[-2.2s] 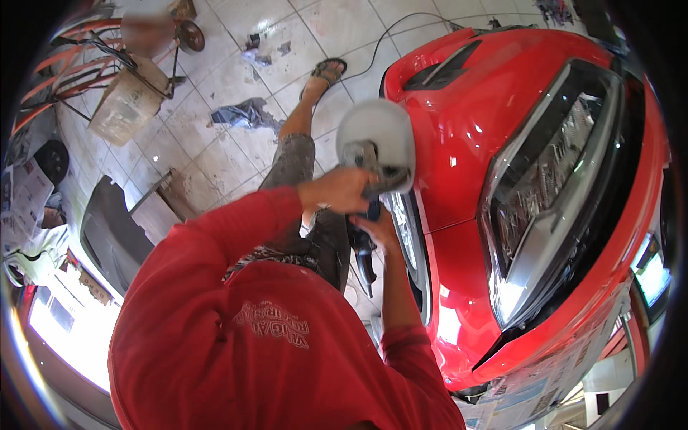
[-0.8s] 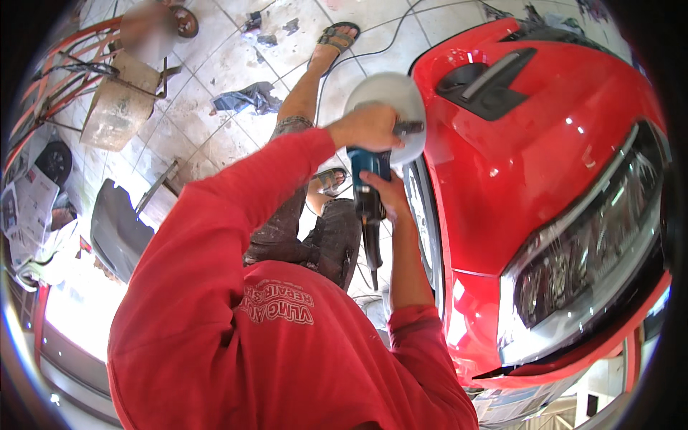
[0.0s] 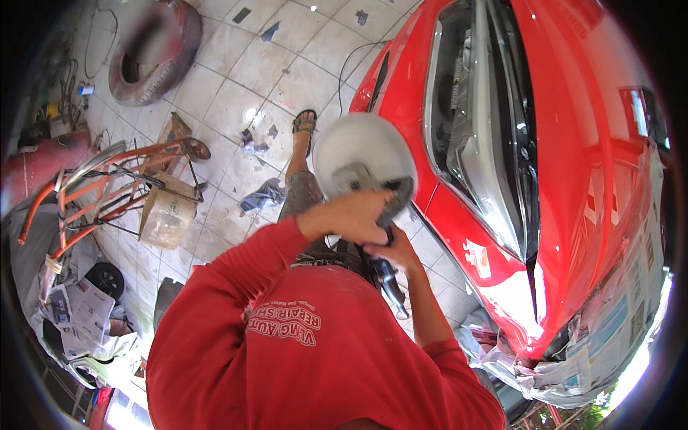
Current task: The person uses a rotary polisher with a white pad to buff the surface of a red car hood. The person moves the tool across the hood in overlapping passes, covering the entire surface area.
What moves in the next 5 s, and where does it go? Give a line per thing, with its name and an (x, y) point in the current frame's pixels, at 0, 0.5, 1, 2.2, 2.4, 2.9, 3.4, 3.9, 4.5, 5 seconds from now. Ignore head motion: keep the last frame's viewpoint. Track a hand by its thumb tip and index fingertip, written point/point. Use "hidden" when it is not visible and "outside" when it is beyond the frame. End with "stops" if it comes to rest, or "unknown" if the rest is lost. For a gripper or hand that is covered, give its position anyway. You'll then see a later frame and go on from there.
teal rotary polisher with white pad: (368, 204) (358, 153) (353, 100) (390, 9) (377, 22) (376, 18) (353, 54) (352, 86) (379, 26) (371, 186)
left hand: (383, 238)/(390, 206) (385, 184)/(386, 169) (388, 104)/(384, 96) (392, 4)/(409, 8) (387, 13)/(400, 15) (376, 5)/(394, 9) (358, 47)/(373, 49) (347, 86)/(366, 84) (386, 23)/(405, 22) (370, 244)/(390, 224)
right hand: (365, 252)/(373, 226) (345, 214)/(354, 194) (335, 130)/(338, 129) (343, 38)/(367, 47) (331, 58)/(352, 60) (337, 36)/(368, 51) (326, 80)/(348, 87) (312, 128)/(345, 126) (333, 57)/(373, 67) (332, 238)/(362, 218)

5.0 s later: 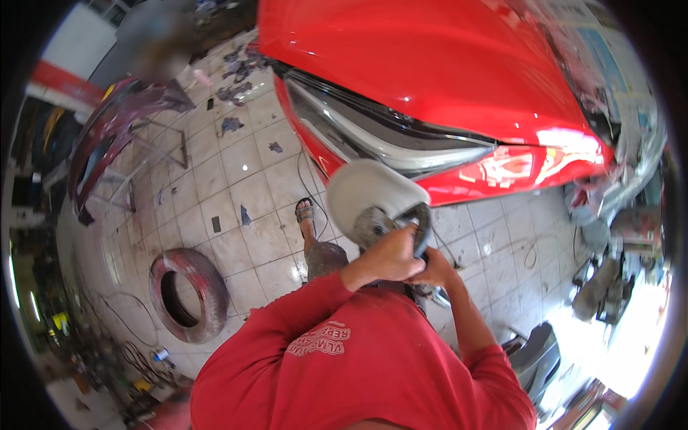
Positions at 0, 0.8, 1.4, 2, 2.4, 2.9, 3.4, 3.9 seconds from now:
teal rotary polisher with white pad: (387, 234) (315, 175) (299, 161) (317, 195) (307, 193) (328, 217) (280, 162) (260, 111)
left hand: (417, 261)/(416, 239) (327, 190)/(331, 173) (294, 159)/(303, 152) (314, 185)/(313, 181) (302, 180)/(301, 176) (325, 212)/(326, 205) (267, 166)/(266, 160) (247, 113)/(247, 109)
right hand: (404, 281)/(408, 253) (328, 219)/(342, 199) (303, 191)/(323, 176) (320, 220)/(338, 206) (307, 210)/(325, 202) (329, 239)/(346, 226) (278, 195)/(307, 180) (253, 141)/(280, 130)

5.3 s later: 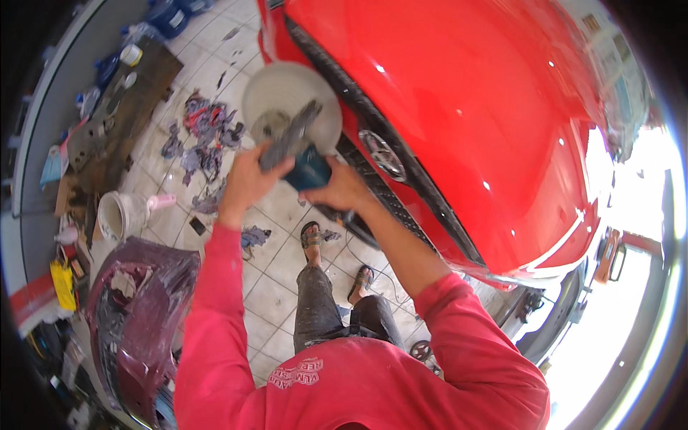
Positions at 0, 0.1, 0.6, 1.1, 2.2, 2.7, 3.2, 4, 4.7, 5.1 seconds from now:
teal rotary polisher with white pad: (298, 150) (312, 174) (452, 278) (301, 123) (477, 272) (448, 262) (470, 240) (371, 59) (517, 274) (421, 32)
left hand: (293, 165)/(285, 149) (308, 199)/(299, 184) (443, 345)/(453, 326) (276, 146)/(260, 126) (493, 325)/(500, 305) (471, 321)/(483, 303) (508, 287)/(518, 258) (364, 6)/outside (551, 289)/(569, 285) outside
right hand: (306, 200)/(323, 163) (320, 224)/(337, 184) (409, 332)/(421, 295) (309, 213)/(324, 183) (363, 319)/(366, 317) (342, 309)/(346, 306) (363, 298)/(362, 306) (320, 232)/(353, 198) (380, 322)/(400, 307) (311, 198)/(372, 168)

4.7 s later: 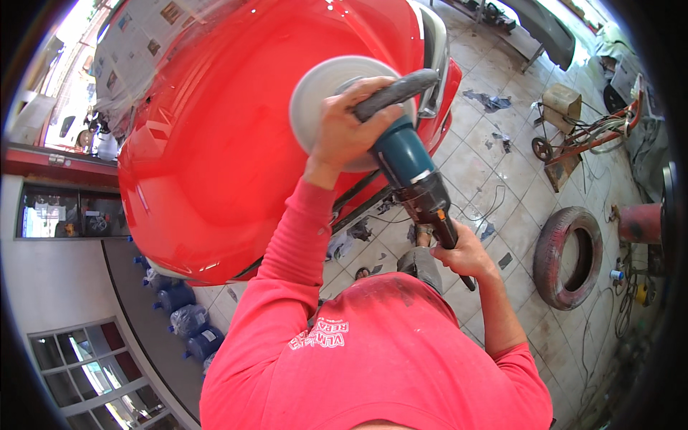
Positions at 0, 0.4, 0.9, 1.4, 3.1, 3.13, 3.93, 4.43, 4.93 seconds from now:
teal rotary polisher with white pad: (391, 138) (226, 237) (280, 173) (373, 70) (468, 66) (469, 62) outside outside outside
left hand: (392, 111)/(389, 84) (180, 235)/(175, 217) (229, 158)/(226, 148) (377, 26)/(355, 19) (465, 29)/(450, 24) (466, 26)/(450, 22) outside outside outside
right hand: (433, 253)/(429, 230) (322, 297)/(310, 258) (386, 264)/(375, 217) (454, 195)/(454, 168) (541, 161)/(532, 135) (543, 156)/(534, 131) outside outside (514, 32)/(496, 25)

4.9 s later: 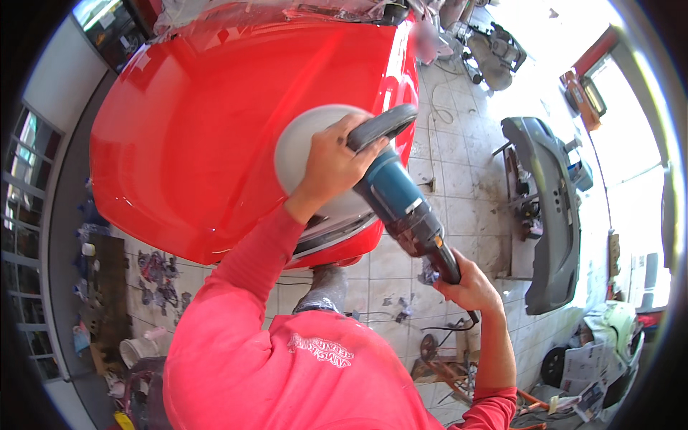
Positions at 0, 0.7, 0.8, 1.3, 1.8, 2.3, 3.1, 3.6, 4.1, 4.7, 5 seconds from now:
teal rotary polisher with white pad: (374, 175) (419, 47) (420, 41) (422, 44) (401, 142) (427, 54) (394, 137) (332, 183) (401, 39) (376, 75) (325, 175)
left hand: (384, 137)/(375, 118) (428, 24)/(424, 13) (428, 19)/(426, 9) (431, 22)/(431, 13) (396, 108)/(390, 81) (432, 26)/(432, 20) (387, 110)/(386, 90) (307, 164)/(299, 143) (400, 13)/(395, 7) (367, 43)/(362, 34) (301, 151)/(292, 128)
right hand: (438, 285)/(436, 258) (469, 122)/(469, 114) (467, 113)/(468, 105) (467, 120)/(467, 113) (479, 233)/(476, 217) (480, 132)/(479, 125) (469, 232)/(464, 213) (447, 262)/(435, 232) (487, 102)/(480, 93) (479, 151)/(470, 136) (459, 248)/(443, 227)

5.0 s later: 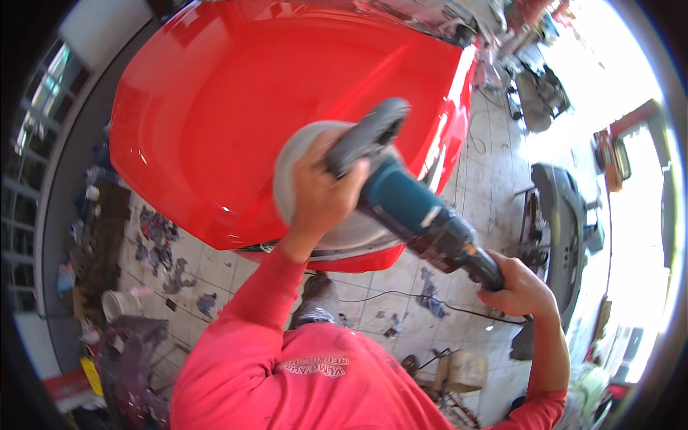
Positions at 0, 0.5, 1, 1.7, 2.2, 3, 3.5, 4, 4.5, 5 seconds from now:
teal rotary polisher with white pad: (378, 191) (402, 175) (470, 70) (393, 176) (327, 261) (344, 264) (327, 278) (182, 240) (127, 198) (191, 238)
left hand: (362, 159)/(358, 132) (390, 144)/(385, 119) (471, 33)/(470, 32) (384, 144)/(386, 123) (332, 277)/(342, 259) (353, 276)/(358, 260) (341, 302)/(348, 291) (163, 238)/(161, 225) (122, 182)/(119, 169) (162, 234)/(175, 217)
right hand: (485, 294)/(475, 269) (467, 290)/(467, 263) (505, 153)/(510, 145) (434, 307)/(437, 283) (337, 344)/(344, 325) (343, 343)/(349, 342) (301, 352)/(306, 352) (193, 323)/(203, 314) (146, 289)/(158, 269) (174, 316)/(190, 313)

